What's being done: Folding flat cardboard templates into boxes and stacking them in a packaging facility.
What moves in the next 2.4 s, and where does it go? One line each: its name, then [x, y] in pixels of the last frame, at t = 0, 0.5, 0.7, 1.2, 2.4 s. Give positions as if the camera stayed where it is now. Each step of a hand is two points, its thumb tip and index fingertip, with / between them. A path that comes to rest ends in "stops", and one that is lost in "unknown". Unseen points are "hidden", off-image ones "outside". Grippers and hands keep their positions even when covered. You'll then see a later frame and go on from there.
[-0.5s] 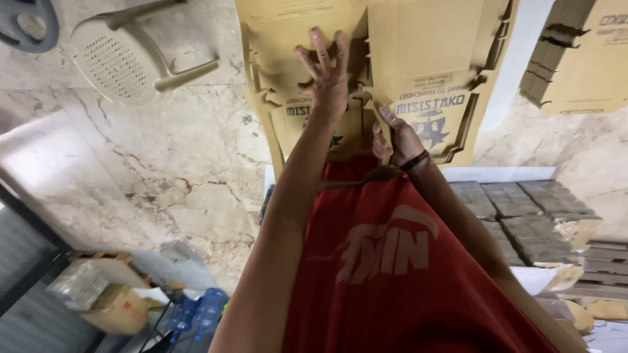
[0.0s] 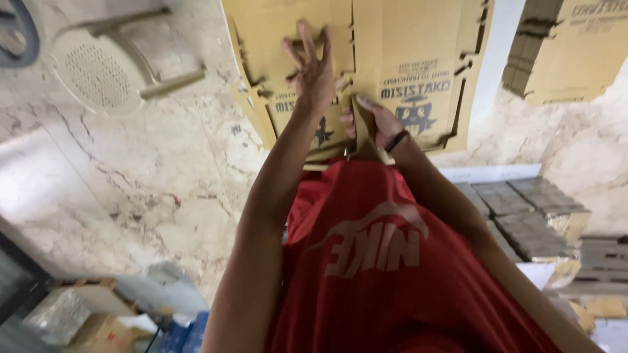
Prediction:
printed flat cardboard box template: [410, 71] [405, 84] [407, 84] [412, 82] [411, 61]
left hand: [316, 78]/[326, 24] [321, 183]/[305, 171] [319, 179]/[295, 175] [358, 100]/[352, 107] [371, 78]/[382, 89]
right hand: [357, 95]/[348, 101] [352, 110]/[347, 112] [351, 116]/[366, 111] [366, 100]/[382, 114] [370, 59]/[376, 82]

